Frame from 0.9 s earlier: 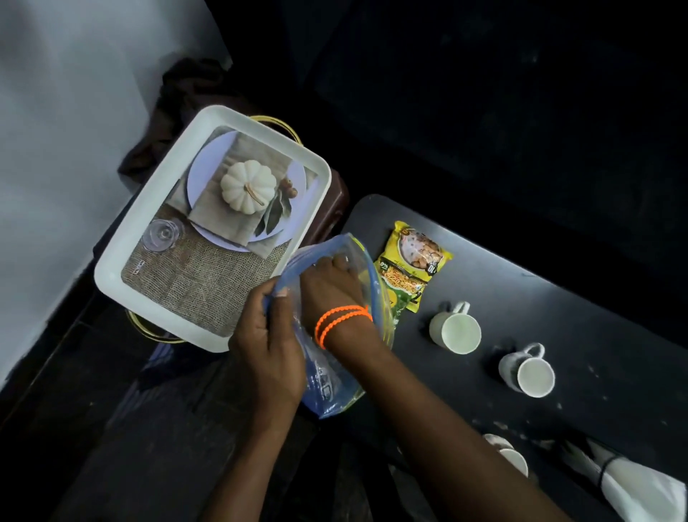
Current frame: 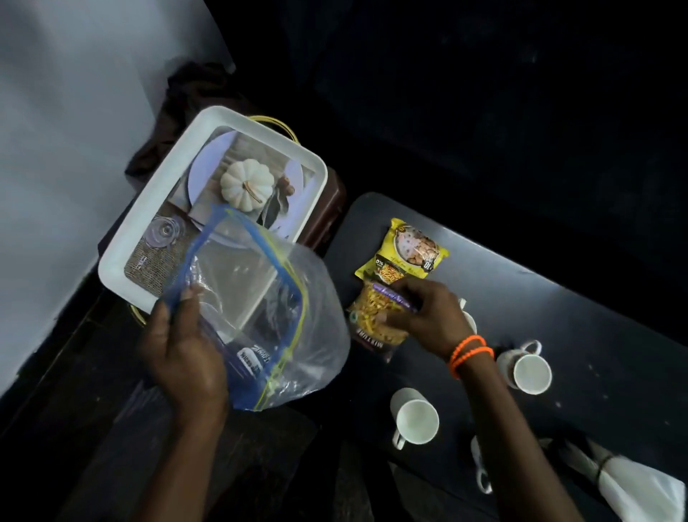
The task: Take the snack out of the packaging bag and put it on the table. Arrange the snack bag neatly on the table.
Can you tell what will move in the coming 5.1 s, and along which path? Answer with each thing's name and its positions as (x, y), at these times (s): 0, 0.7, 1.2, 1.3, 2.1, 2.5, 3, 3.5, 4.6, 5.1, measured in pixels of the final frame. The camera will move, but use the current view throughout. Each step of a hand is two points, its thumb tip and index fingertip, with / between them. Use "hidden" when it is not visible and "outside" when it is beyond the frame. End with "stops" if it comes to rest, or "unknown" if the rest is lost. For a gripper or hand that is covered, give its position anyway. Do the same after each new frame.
clear zip bag with blue seal: (263, 312) (304, 304) (368, 271) (374, 270) (549, 349) (662, 413) outside outside hidden hidden
brown mixture snack packet: (378, 317) (381, 337) (381, 337) (381, 337) (381, 337) (381, 337) hidden hidden (373, 330) (501, 281)
left hand: (190, 292)/(194, 279) (256, 274)/(269, 276) (365, 248)/(362, 245) (384, 255)/(379, 257) (551, 305)/(552, 320) outside/(677, 393) outside outside (361, 311)/(359, 319) (482, 249)/(471, 261)
right hand: (380, 320)/(389, 300) (334, 343)/(359, 248) (361, 281)/(360, 276) (377, 282)/(374, 284) (554, 375)/(552, 345) (667, 434)/outside outside outside (370, 346)/(390, 324) (490, 293)/(536, 271)

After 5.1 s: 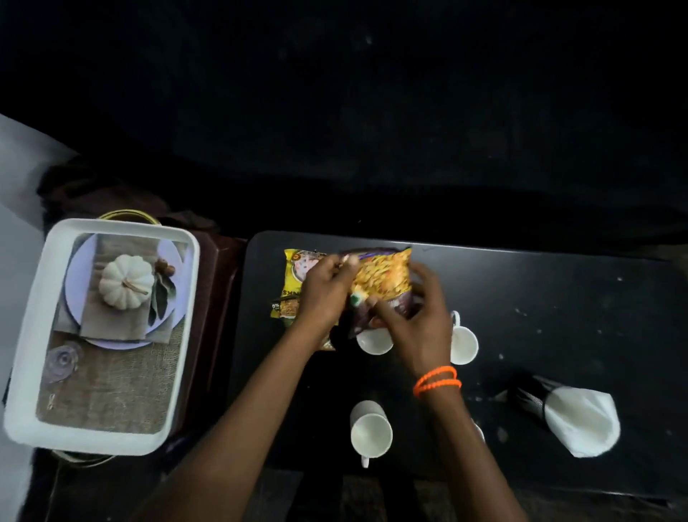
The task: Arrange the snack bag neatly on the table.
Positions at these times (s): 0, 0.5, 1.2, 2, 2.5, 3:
brown mixture snack packet: (380, 285) (410, 268) stops
green snack packet: (290, 309) (290, 309) (297, 320) (457, 264) (476, 279) (482, 279)
left hand: (356, 260)/(357, 271) (397, 278)/(390, 249) (278, 313)/(282, 320) (447, 266)/(444, 266) (393, 260)/(397, 246) (330, 282)/(327, 255)
right hand: (372, 302)/(405, 265) (408, 291)/(428, 262) (314, 324)/(321, 303) (448, 285)/(475, 266) (468, 290)/(492, 259) (474, 294)/(491, 265)

